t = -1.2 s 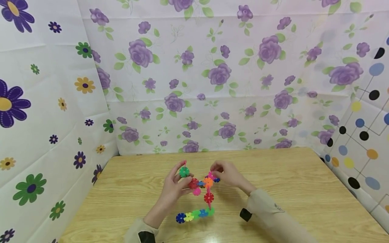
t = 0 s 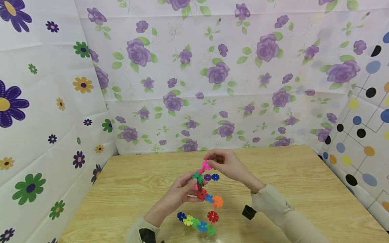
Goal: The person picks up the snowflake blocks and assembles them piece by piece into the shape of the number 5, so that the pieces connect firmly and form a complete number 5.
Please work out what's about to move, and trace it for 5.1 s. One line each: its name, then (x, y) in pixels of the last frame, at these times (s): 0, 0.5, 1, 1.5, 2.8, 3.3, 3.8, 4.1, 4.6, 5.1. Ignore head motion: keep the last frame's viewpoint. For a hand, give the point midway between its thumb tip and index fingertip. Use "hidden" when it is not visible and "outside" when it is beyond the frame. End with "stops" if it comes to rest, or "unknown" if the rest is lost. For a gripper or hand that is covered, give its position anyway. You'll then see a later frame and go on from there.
multicolored snowflake block assembly: (209, 198) (206, 204) (203, 204) (206, 201) (210, 196) (206, 196) (205, 196) (206, 198) (207, 199) (209, 199)
pink snowflake block: (207, 165) (207, 168) (207, 169) (207, 167) (201, 163) (196, 163) (195, 164) (196, 166) stops
left hand: (198, 173) (197, 178) (196, 176) (198, 176) (198, 163) (193, 164) (191, 164) (193, 165) stops
right hand: (203, 160) (204, 163) (204, 165) (204, 163) (204, 157) (211, 162) (214, 171) (213, 175) (214, 177) (217, 170)

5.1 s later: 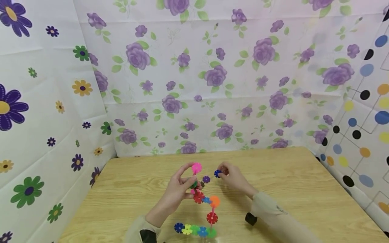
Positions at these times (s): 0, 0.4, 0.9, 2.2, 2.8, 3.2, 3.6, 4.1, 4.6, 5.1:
multicolored snowflake block assembly: (207, 200) (209, 200) (209, 203) (208, 205) (207, 209) (209, 205) (210, 207) (211, 205) (208, 201) (203, 202)
pink snowflake block: (197, 167) (200, 167) (205, 170) (205, 170) (205, 172) (203, 171) (202, 171) (198, 173) (192, 172) (188, 173)
dark blue snowflake block: (218, 173) (217, 165) (214, 168) (214, 170) (213, 172) (210, 170) (209, 168) (206, 169) (198, 167) (195, 168)
left hand: (193, 168) (197, 166) (201, 169) (200, 170) (202, 172) (199, 170) (198, 170) (199, 172) (194, 171) (190, 172)
right hand: (215, 171) (213, 163) (211, 167) (211, 169) (211, 171) (209, 170) (207, 168) (205, 167) (208, 166) (208, 177)

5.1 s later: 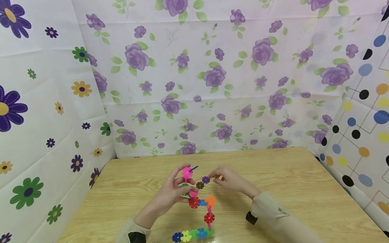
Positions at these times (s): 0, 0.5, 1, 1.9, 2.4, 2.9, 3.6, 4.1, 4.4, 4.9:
multicolored snowflake block assembly: (202, 202) (197, 203) (191, 194) (194, 196) (195, 198) (200, 200) (202, 209) (205, 211) stops
pink snowflake block: (187, 173) (181, 173) (170, 169) (174, 170) (177, 171) (183, 172) (188, 176) (192, 178) (194, 177) (195, 181)
dark blue snowflake block: (194, 168) (188, 168) (176, 164) (179, 166) (183, 167) (190, 166) (196, 172) (200, 174) stops
pink snowflake block: (194, 193) (194, 193) hidden hidden (207, 183) (208, 177) (204, 168) (209, 169) (210, 171) (210, 172)
left hand: (189, 172) (184, 174) (175, 169) (178, 171) (181, 170) (187, 170) (192, 175) (193, 171) (194, 171) (195, 175)
right hand: (207, 177) (199, 188) (202, 198) (199, 193) (204, 180) (205, 174) (202, 165) (205, 166) (205, 167) (204, 170)

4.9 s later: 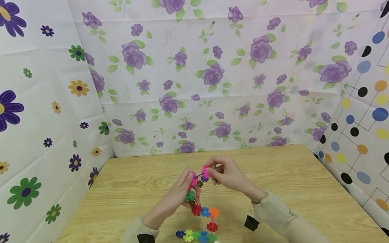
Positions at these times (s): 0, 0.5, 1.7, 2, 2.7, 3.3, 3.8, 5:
multicolored snowflake block assembly: (205, 212) (205, 211) (204, 201) (202, 202) (200, 200) (200, 201) (201, 204) (202, 210)
pink snowflake block: (193, 180) (193, 179) (182, 173) (180, 174) (176, 173) (175, 174) (179, 177) (182, 182)
dark blue snowflake block: (200, 175) (199, 175) (188, 168) (187, 169) (183, 168) (182, 170) (185, 172) (188, 177)
pink snowflake block: (207, 171) (205, 172) (195, 163) (193, 165) (189, 165) (188, 165) (191, 167) (194, 172)
brown snowflake block: (200, 184) (200, 184) (200, 184) (200, 184) (200, 184) (198, 184) (205, 191) (210, 185)
left hand: (194, 174) (192, 174) (190, 164) (187, 165) (182, 164) (182, 165) (185, 169) (187, 174)
right hand: (203, 169) (200, 169) (203, 159) (204, 162) (201, 177) (199, 182) (201, 187) (206, 182)

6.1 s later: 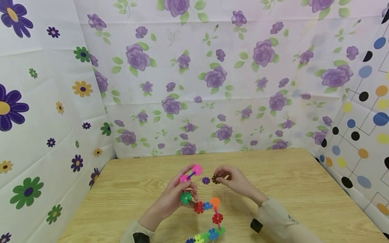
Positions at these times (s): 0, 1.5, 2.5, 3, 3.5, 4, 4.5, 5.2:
multicolored snowflake block assembly: (208, 206) (212, 209) (216, 212) (216, 211) (212, 210) stops
pink snowflake block: (185, 180) (192, 181) (198, 184) (195, 184) (188, 181) (184, 180) stops
dark blue snowflake block: (191, 175) (198, 177) (202, 178) (199, 177) (195, 177) stops
pink snowflake block: (197, 170) (204, 172) (208, 173) (205, 172) (201, 173) (196, 171) stops
brown snowflake block: (216, 179) (212, 173) (216, 174) (213, 173) (209, 173) (204, 172) stops
left hand: (190, 171) (195, 171) (200, 170) (197, 170) (196, 170) (192, 169) stops
right hand: (212, 175) (210, 172) (212, 173) (210, 173) (207, 173) (210, 167) (208, 182) (205, 181)

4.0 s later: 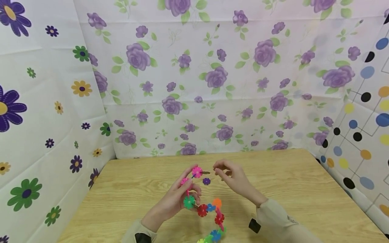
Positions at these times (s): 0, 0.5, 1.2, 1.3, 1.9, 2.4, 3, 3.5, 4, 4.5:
purple snowflake block: (207, 182) (207, 182) (206, 181) (207, 181) (212, 187) (214, 187) (216, 183) (219, 181) (218, 178) (218, 177)
right hand: (211, 168) (208, 183) (205, 182) (206, 182) (209, 183) (210, 183) (212, 179) (215, 176) (215, 173) (215, 172)

